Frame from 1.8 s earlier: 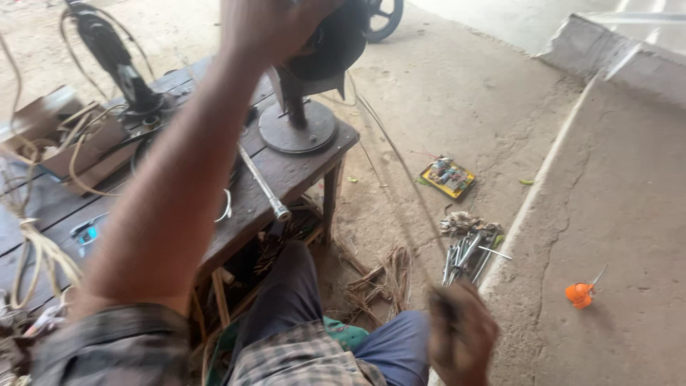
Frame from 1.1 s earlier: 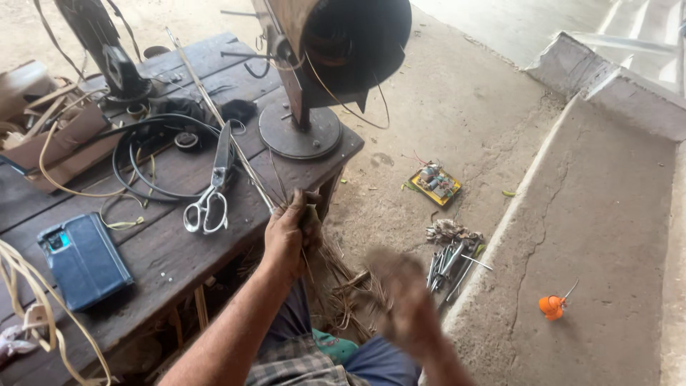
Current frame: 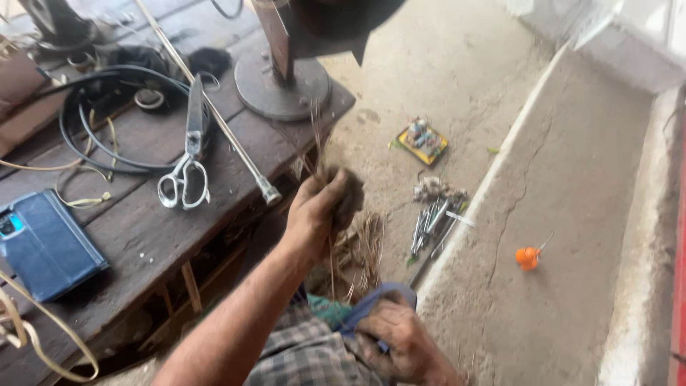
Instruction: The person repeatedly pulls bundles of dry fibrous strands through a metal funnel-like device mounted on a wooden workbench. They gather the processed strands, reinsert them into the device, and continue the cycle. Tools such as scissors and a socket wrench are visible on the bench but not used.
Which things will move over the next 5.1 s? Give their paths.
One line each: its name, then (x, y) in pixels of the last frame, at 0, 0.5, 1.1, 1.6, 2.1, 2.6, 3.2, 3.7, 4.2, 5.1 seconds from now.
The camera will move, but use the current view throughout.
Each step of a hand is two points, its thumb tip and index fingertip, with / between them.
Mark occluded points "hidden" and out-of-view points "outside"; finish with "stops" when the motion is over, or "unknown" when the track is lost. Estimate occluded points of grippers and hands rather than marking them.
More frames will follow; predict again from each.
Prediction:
thick bundle of copper wire strands: (329, 214) (245, 184) (281, 144) (309, 100) (263, 24) (354, 218) (337, 239) (287, 188) (271, 167) (285, 70)
left hand: (340, 170)/(348, 182) (238, 164)/(267, 145) (298, 111)/(304, 100) (315, 41)/(321, 34) (310, 0)/outside (325, 149)/(354, 132) (342, 191)/(352, 196) (269, 161)/(298, 170) (277, 129)/(285, 138) (296, 28)/(297, 31)
right hand: (360, 336)/(356, 325) (342, 32)/outside outside (323, 23)/(328, 28) (330, 32)/(330, 33) (378, 289)/(376, 275) (363, 341)/(359, 317) (365, 144)/(368, 118) (327, 40)/(331, 8) (344, 115)/(358, 121)

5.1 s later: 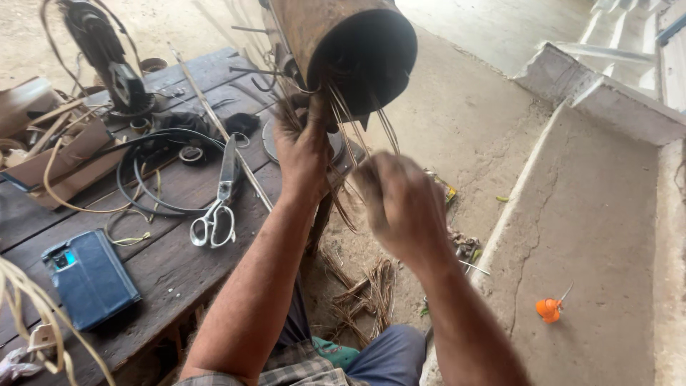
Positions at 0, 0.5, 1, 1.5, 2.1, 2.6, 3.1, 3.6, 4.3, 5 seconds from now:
thick bundle of copper wire strands: (305, 134) (353, 228) (330, 244) (288, 221) (288, 96) (332, 204) (355, 235) (296, 236) (295, 227) (316, 223)
left hand: (315, 103)/(316, 104) (357, 178)/(375, 163) (351, 232)/(359, 234) (298, 210)/(313, 214) (322, 87)/(303, 79) (313, 147)/(335, 140) (373, 193)/(380, 192) (303, 223)/(318, 225) (297, 208)/(315, 214) (309, 183)/(330, 178)
right hand: (353, 169)/(365, 174) (363, 298)/(378, 296) (391, 301)/(396, 277) (350, 94)/(352, 69) (345, 87)/(343, 84) (349, 187)/(353, 189) (371, 349)/(373, 343) (372, 194)/(381, 160) (338, 127)/(354, 98) (336, 144)/(349, 147)

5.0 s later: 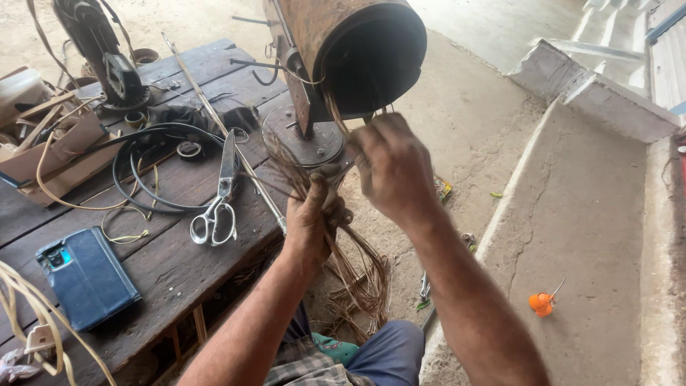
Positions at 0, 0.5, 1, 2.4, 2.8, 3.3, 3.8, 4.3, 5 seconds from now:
thick bundle of copper wire strands: (324, 220) (355, 225) (309, 219) (257, 141) (270, 174) (295, 216) (340, 257) (358, 246) (374, 282)
left hand: (317, 180)/(336, 175) (377, 182)/(388, 164) (332, 211)/(340, 210) (304, 124)/(289, 104) (282, 144)/(284, 138) (309, 185)/(314, 188) (356, 228)/(353, 228) (394, 240)/(409, 257) (404, 252)/(410, 248)
right hand: (345, 141)/(357, 144) (390, 323)/(389, 314) (396, 257)/(394, 238) (347, 136)/(348, 117) (342, 227)/(350, 197) (329, 281)/(346, 231) (359, 292)/(369, 292) (377, 359)/(370, 317) (372, 338)/(373, 357)

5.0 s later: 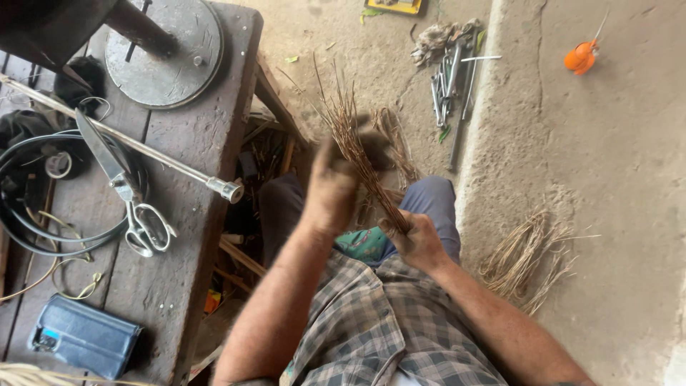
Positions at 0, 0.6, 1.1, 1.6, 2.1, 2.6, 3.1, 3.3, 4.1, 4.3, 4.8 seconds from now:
thick bundle of copper wire strands: (362, 166) (396, 156) (425, 134) (401, 215) (511, 232) (565, 276) hidden hidden hidden hidden hidden
left hand: (353, 144)/(364, 126) (361, 170)/(361, 160) (368, 162)/(369, 174) (358, 207)/(347, 210) (369, 183)/(361, 168) (315, 216)/(308, 208) (265, 185)/(243, 162) (246, 179)/(219, 159) unknown
right hand: (381, 227)/(393, 239) (424, 200)/(429, 201) (416, 210)/(424, 221) (431, 204)/(438, 209) (497, 249)/(515, 250) (585, 307)/(625, 326) (426, 263)/(399, 236) (376, 295)/(338, 276) outside outside outside

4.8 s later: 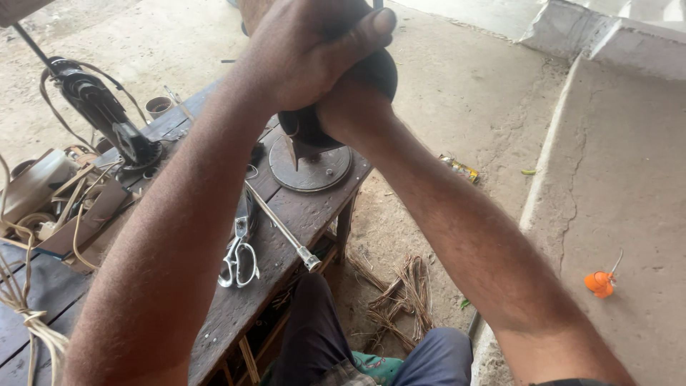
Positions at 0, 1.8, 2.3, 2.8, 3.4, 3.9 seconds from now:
thin bunch of copper wire strands: hidden (445, 232) (319, 290) (297, 204) (283, 61) (286, 33)
right hand: (313, 62)/(324, 47) (477, 338)/(469, 327) (388, 354)/(378, 339) (350, 104)/(356, 98) (339, 85)/(344, 71) (327, 83)/(334, 59)

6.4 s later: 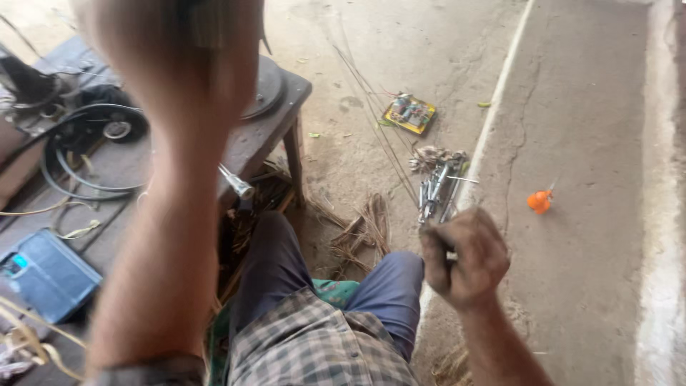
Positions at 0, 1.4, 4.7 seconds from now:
thin bunch of copper wire strands: (386, 134) (276, 195) hidden
left hand: (208, 6)/(206, 3) (255, 127)/(281, 138) unknown
right hand: (421, 225)/(428, 231) (305, 276)/(316, 255) (267, 93)/(288, 115)

